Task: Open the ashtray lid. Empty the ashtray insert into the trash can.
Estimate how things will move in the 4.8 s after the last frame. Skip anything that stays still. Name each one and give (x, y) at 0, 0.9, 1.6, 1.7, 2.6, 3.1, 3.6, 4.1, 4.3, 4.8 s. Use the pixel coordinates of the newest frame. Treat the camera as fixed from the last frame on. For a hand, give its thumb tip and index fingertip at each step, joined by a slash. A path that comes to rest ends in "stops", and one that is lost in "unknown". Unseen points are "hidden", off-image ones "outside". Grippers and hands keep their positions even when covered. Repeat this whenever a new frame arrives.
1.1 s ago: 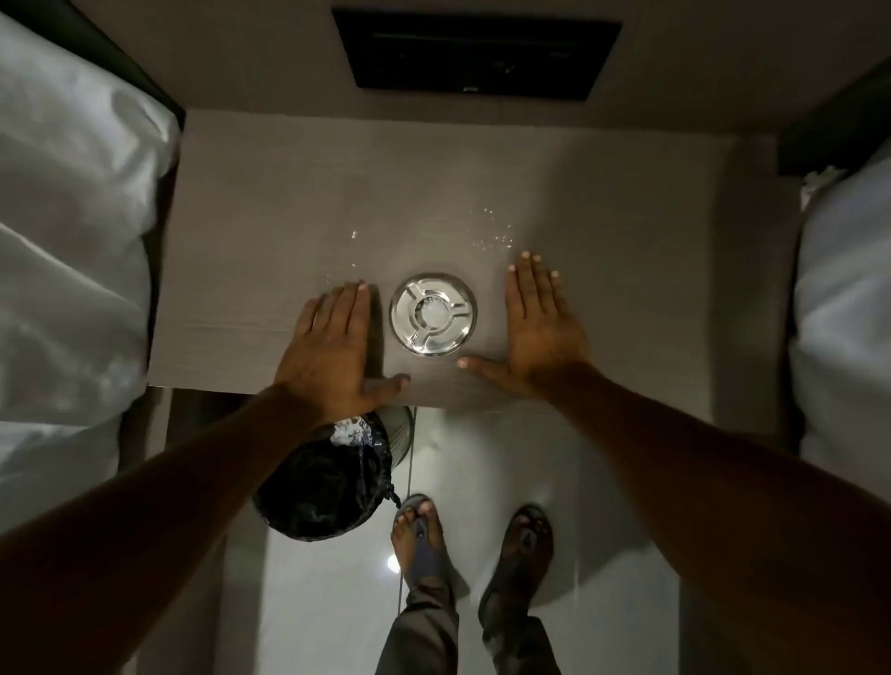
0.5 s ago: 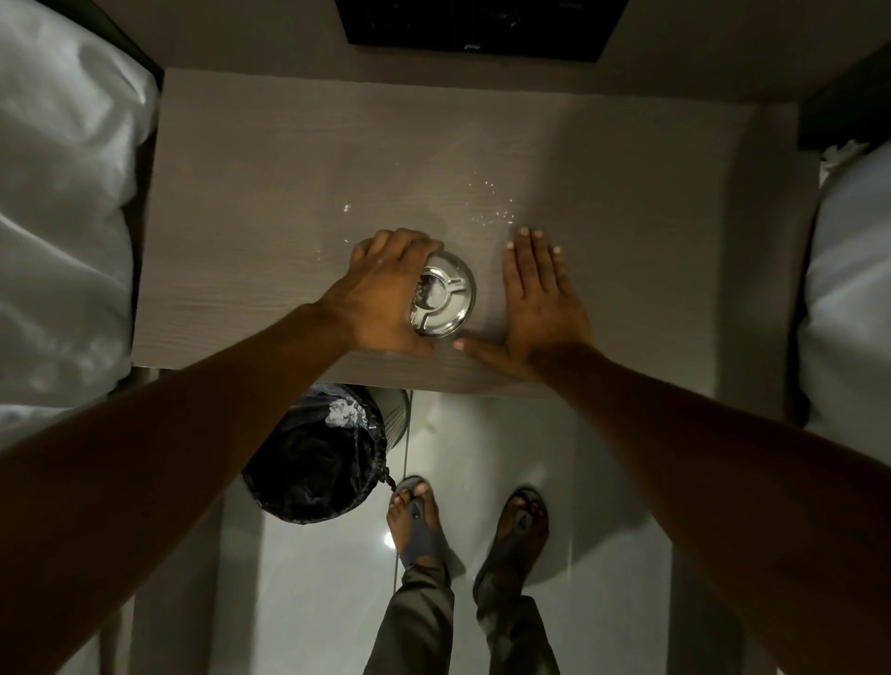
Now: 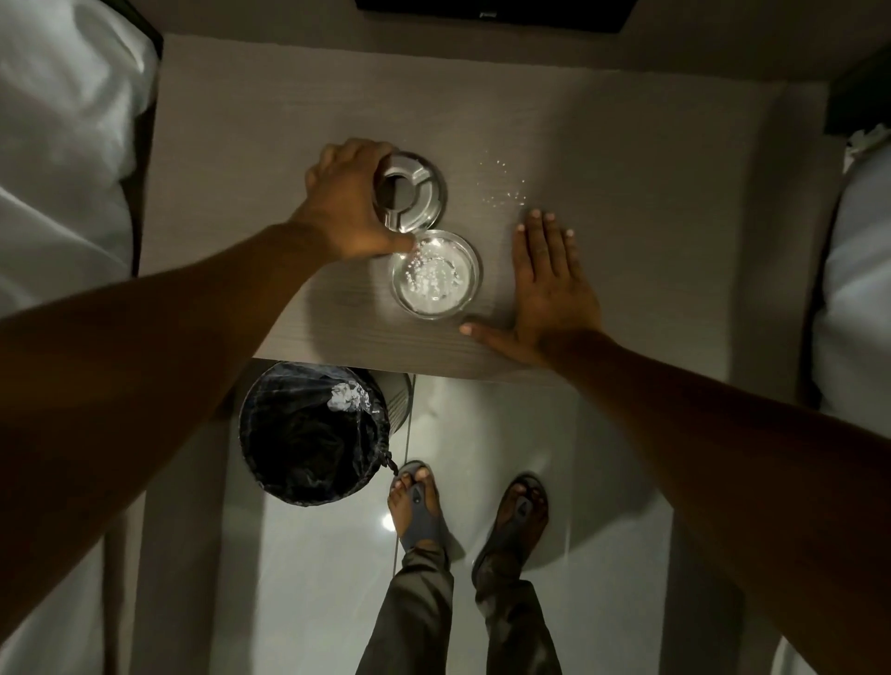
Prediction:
steel ashtray lid with center hole: (405, 192) (407, 211) stops
round steel ashtray bowl: (434, 274) (434, 274) (418, 286) (418, 286) (339, 418) (278, 443) (290, 450) (334, 421) (325, 406) (293, 458)
left hand: (413, 248)/(391, 149) (393, 257)/(375, 245) (383, 313)/(388, 287) (386, 315)/(388, 290) (345, 434)/(346, 440) (307, 443)/(307, 435) (292, 448)/(325, 444) (327, 426)/(358, 426) (324, 407)/(356, 408) (300, 451)/(330, 445)
right hand: (462, 321)/(527, 228) (473, 333)/(533, 240) (465, 325)/(525, 231) (464, 323)/(524, 230) (513, 303)/(584, 215) (469, 322)/(527, 231) (458, 331)/(516, 241) (420, 370)/(439, 346) (353, 406)/(367, 423) (321, 429)/(327, 437)

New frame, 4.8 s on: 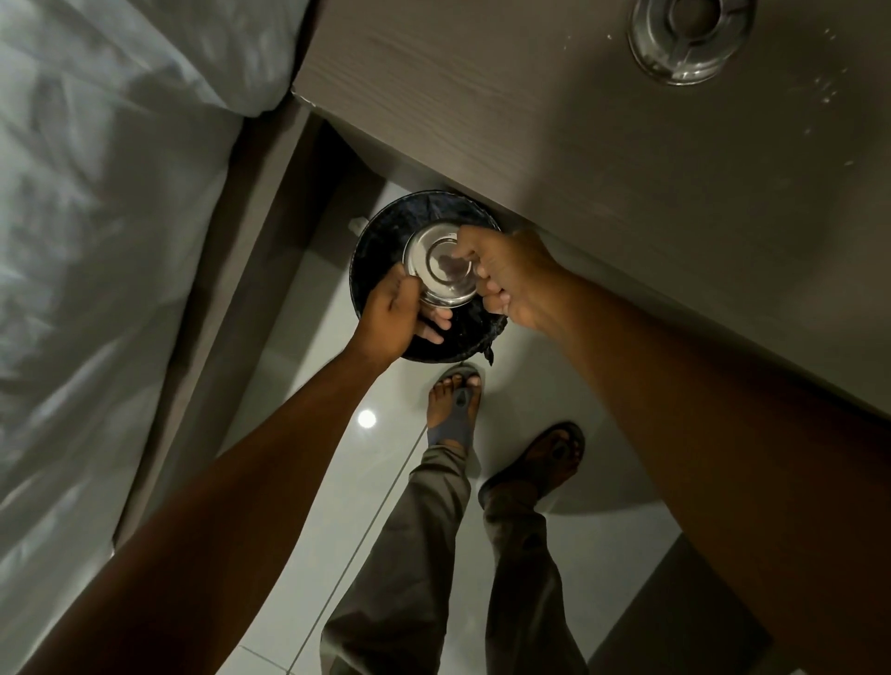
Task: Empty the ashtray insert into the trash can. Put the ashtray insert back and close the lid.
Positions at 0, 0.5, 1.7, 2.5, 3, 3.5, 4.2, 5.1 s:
steel ashtray lid with center hole: (691, 24) (691, 24) (691, 24) (691, 24) (691, 24) (705, 22) (762, 118) (756, 128)
round steel ashtray bowl: (444, 263) (437, 264) (451, 266) (772, 123) (761, 123) (766, 123) (766, 123) hidden
left hand: (416, 272)/(439, 284) (406, 273)/(430, 283) (403, 282)/(427, 280) (701, 142)/(745, 106) (694, 180)/(712, 148) (654, 98)/outside (714, 189)/(814, 45) (715, 199)/(799, 65)
right hand: (457, 255)/(465, 265) (446, 254)/(452, 271) (782, 122)/(885, 92) (785, 177)/outside (799, 162)/outside (797, 162)/outside (784, 153)/outside (786, 157)/outside

